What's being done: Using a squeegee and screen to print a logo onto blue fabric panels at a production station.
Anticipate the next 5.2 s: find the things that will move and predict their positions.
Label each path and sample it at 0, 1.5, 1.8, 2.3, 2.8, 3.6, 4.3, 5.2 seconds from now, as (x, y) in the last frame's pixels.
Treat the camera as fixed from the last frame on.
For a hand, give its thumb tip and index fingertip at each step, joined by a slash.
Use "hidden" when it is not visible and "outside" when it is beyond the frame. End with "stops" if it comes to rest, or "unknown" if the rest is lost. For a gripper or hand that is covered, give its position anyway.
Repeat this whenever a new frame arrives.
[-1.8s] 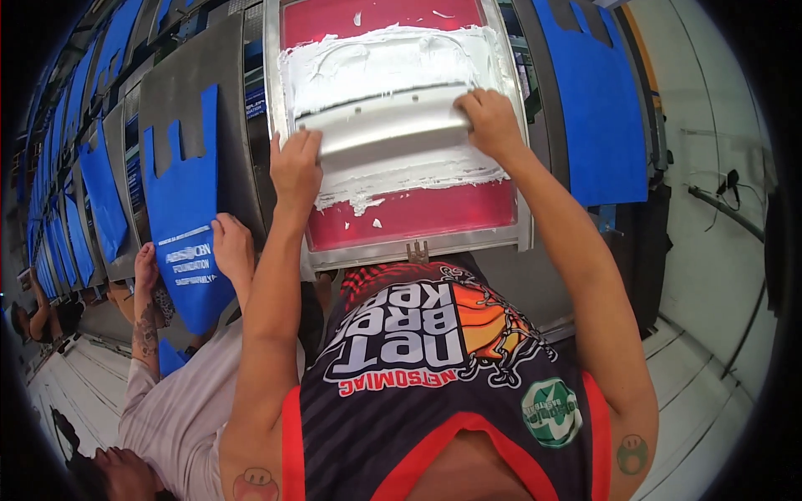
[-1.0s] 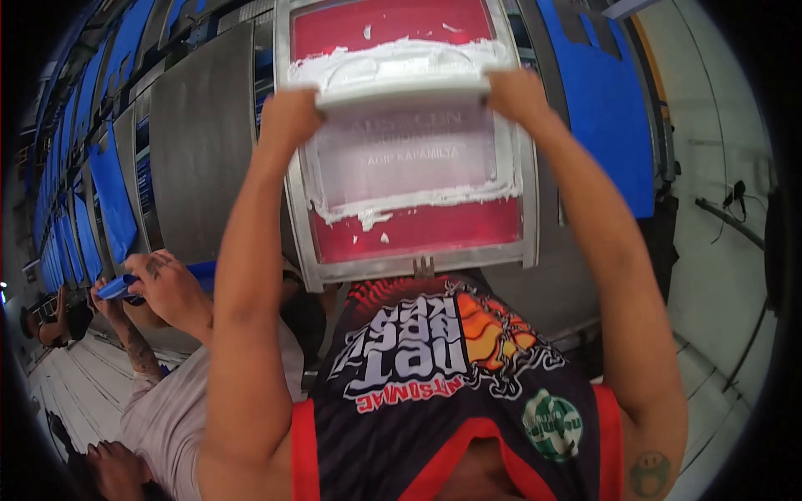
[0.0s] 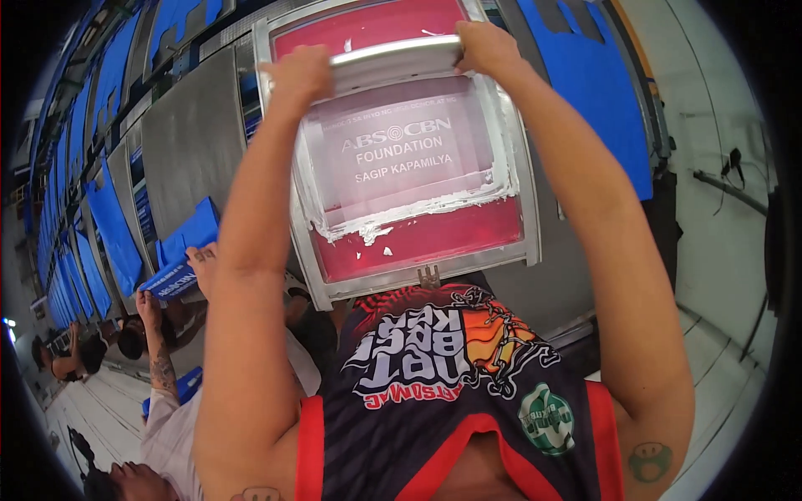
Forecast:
metal-handled squeegee: (386, 59) (408, 207) (372, 91) (413, 194) (391, 122) (369, 42) (363, 84) (387, 190)
left hand: (324, 96)/(317, 71) (390, 214)/(400, 200) (363, 103)/(369, 86) (381, 210)/(388, 193) (320, 150)/(313, 140) (370, 51)/(360, 28) (361, 97)/(361, 73) (301, 233)/(291, 213)
right hand: (461, 69)/(462, 45) (424, 282)/(424, 286) (422, 287)/(427, 291) (485, 186)/(475, 171) (476, 114)/(468, 101) (438, 293)/(452, 299) (424, 286)/(423, 291) (528, 184)/(523, 188)

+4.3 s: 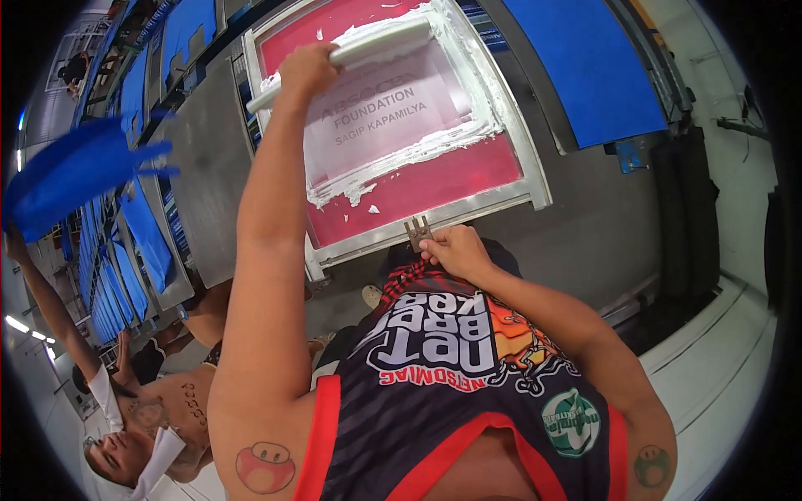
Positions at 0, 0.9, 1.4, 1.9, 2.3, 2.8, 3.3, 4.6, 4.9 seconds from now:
metal-handled squeegee: (341, 58) (383, 153) (522, 98) (565, 74) (571, 85) (591, 95) (564, 34) (561, 24) (566, 34)
aluminium-framed red printing screen: (382, 115) (385, 97) (527, 50) (559, 47) (568, 58) (580, 49) stops
left hand: (340, 68)/(338, 49) (301, 198)/(294, 182) (437, 116)/(423, 103) (507, 90)/(491, 78) (519, 98)/(501, 85) (534, 112)/(530, 86) (509, 45)/(515, 35) (504, 33)/(494, 23) (507, 43)/(506, 37)
right hand: (425, 241)/(426, 250) (524, 125)/(525, 135) (642, 110)/(629, 120) (649, 84)/(643, 100) (649, 87)/(641, 100) (654, 83)/(659, 58) (608, 38)/(604, 29) (612, 30)/(606, 22) (613, 34)/(607, 28)

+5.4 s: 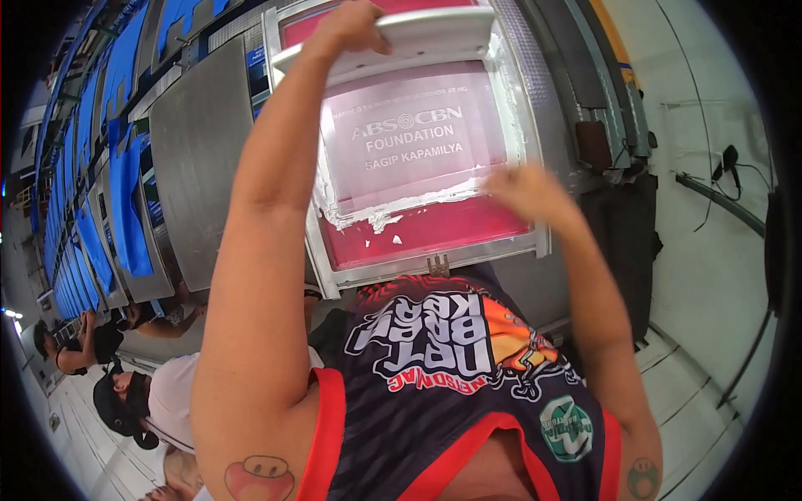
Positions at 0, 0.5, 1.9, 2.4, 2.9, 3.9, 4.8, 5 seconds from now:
metal-handled squeegee: (386, 38) (398, 30) (413, 170) (562, 180) (632, 164) (587, 162) (589, 163) (595, 175)
aluminium-framed red printing screen: (409, 138) (428, 136) (424, 124) (566, 116) (631, 113) (595, 113) (544, 177) (554, 199)
left hand: (385, 48)/(388, 24) (394, 46)/(391, 20) (320, 208)/(314, 188) (483, 195)/(468, 177) (580, 162)/(565, 140) (534, 204)/(523, 192) (603, 243)/(593, 256) (619, 240)/(611, 254)
right hand: (484, 182)/(491, 192) (444, 278)/(445, 282) (552, 167)/(548, 172) (646, 189)/(628, 193) (681, 186)/(666, 188) (659, 148)/(646, 155) (547, 25)/(537, 41) (535, 30)/(522, 44)

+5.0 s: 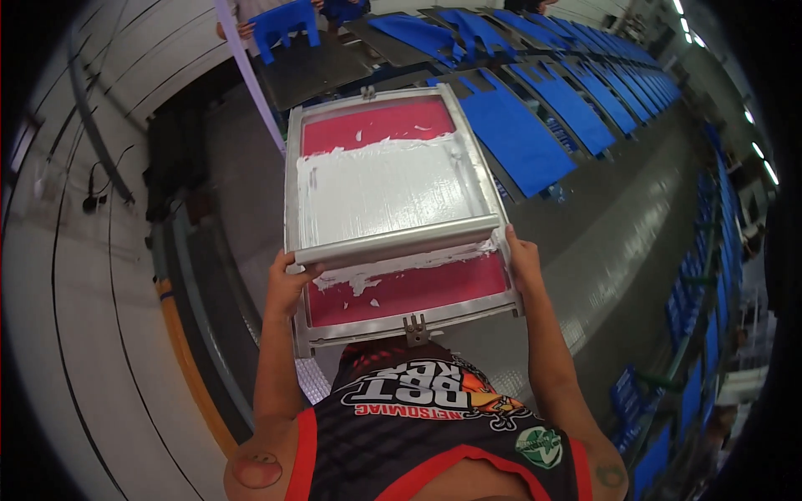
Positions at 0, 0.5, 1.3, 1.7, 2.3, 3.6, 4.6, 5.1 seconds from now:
metal-handled squeegee: (397, 242) (393, 226) (371, 228) (389, 228) (379, 178) (405, 215) (353, 114) (358, 111)
aluminium-framed red printing screen: (391, 207) (387, 203) (382, 183) (399, 196) (378, 165) (378, 165) (378, 165) (403, 177)
left hand: (322, 269)/(314, 254) (312, 260)/(303, 256) (285, 259)/(276, 250) (291, 255)/(285, 247) (290, 203)/(299, 190) (299, 240)/(306, 232) (353, 122)/(356, 113) (357, 121)/(357, 111)
right hand: (509, 226)/(499, 247) (504, 207)/(505, 232) (497, 195)/(495, 227) (519, 201)/(519, 211) (469, 172)/(463, 163) (492, 193)/(479, 189) (471, 267)/(499, 311) (472, 324)/(461, 340)

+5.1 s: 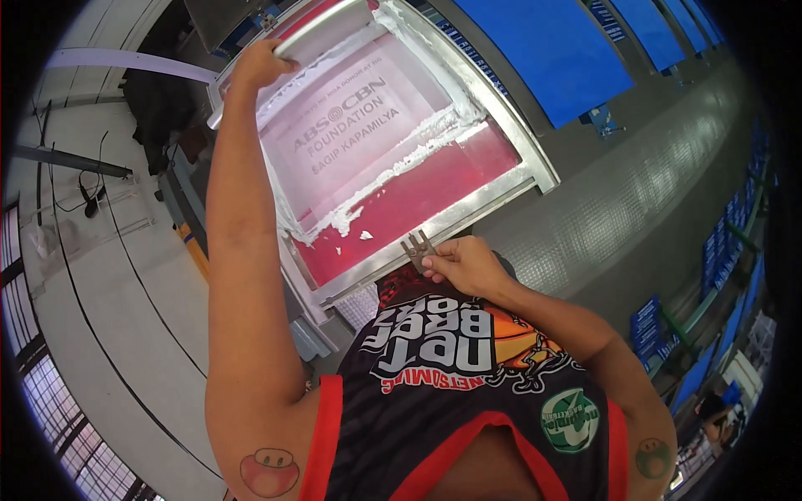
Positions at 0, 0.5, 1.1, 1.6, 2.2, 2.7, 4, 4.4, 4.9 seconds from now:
metal-handled squeegee: (291, 53) (321, 116) (319, 101) (376, 176) (392, 188) (321, 80) (393, 195) (365, 171) (390, 151)
aluminium-framed red printing screen: (361, 135) (355, 137) (346, 129) (348, 129) (348, 129) (348, 129) (357, 121) (347, 124) (387, 99)
left hand: (296, 66)/(290, 50) (326, 122)/(326, 99) (313, 101)/(318, 90) (350, 196)/(351, 186) (329, 230)/(324, 220) (317, 91)/(307, 74) (377, 210)/(381, 199) (300, 237)/(275, 224) (316, 217)/(289, 196)
right hand: (428, 262)/(426, 264) (423, 249)/(424, 251) (425, 252)/(438, 253) (449, 130)/(448, 131) (460, 137)/(445, 134) (376, 73)/(374, 45) (427, 243)/(430, 246) (467, 191)/(479, 197) (553, 106)/(543, 128)

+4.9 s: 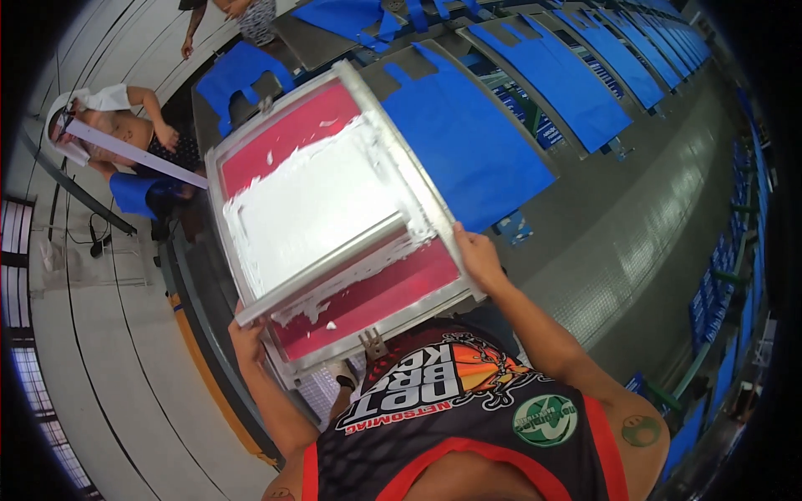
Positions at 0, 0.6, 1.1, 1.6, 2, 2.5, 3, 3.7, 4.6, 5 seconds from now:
metal-handled squeegee: (326, 269) (425, 177) (437, 169) (443, 180) (435, 189) (435, 187) (408, 135) (443, 183) (427, 164) (396, 105)
aluminium-framed red printing screen: (328, 223) (421, 158) (429, 156) (433, 166) (421, 166) (419, 173) stops
left hand: (262, 318)/(246, 299) (371, 221)/(360, 216) (387, 216)/(373, 211) (390, 227)/(375, 215) (378, 235)/(362, 223) (385, 226)/(382, 209) (351, 170)/(353, 161) (384, 224)/(385, 212) (373, 203)/(370, 190) (397, 119)/(384, 103)
right hand: (454, 225)/(455, 245) (540, 150)/(538, 170) (537, 141)/(536, 158) (543, 145)/(541, 162) (528, 156)/(533, 167) (497, 158)/(475, 131) (463, 111)/(453, 103) (495, 150)/(492, 152) (483, 133)/(476, 133) (447, 99)/(444, 76)

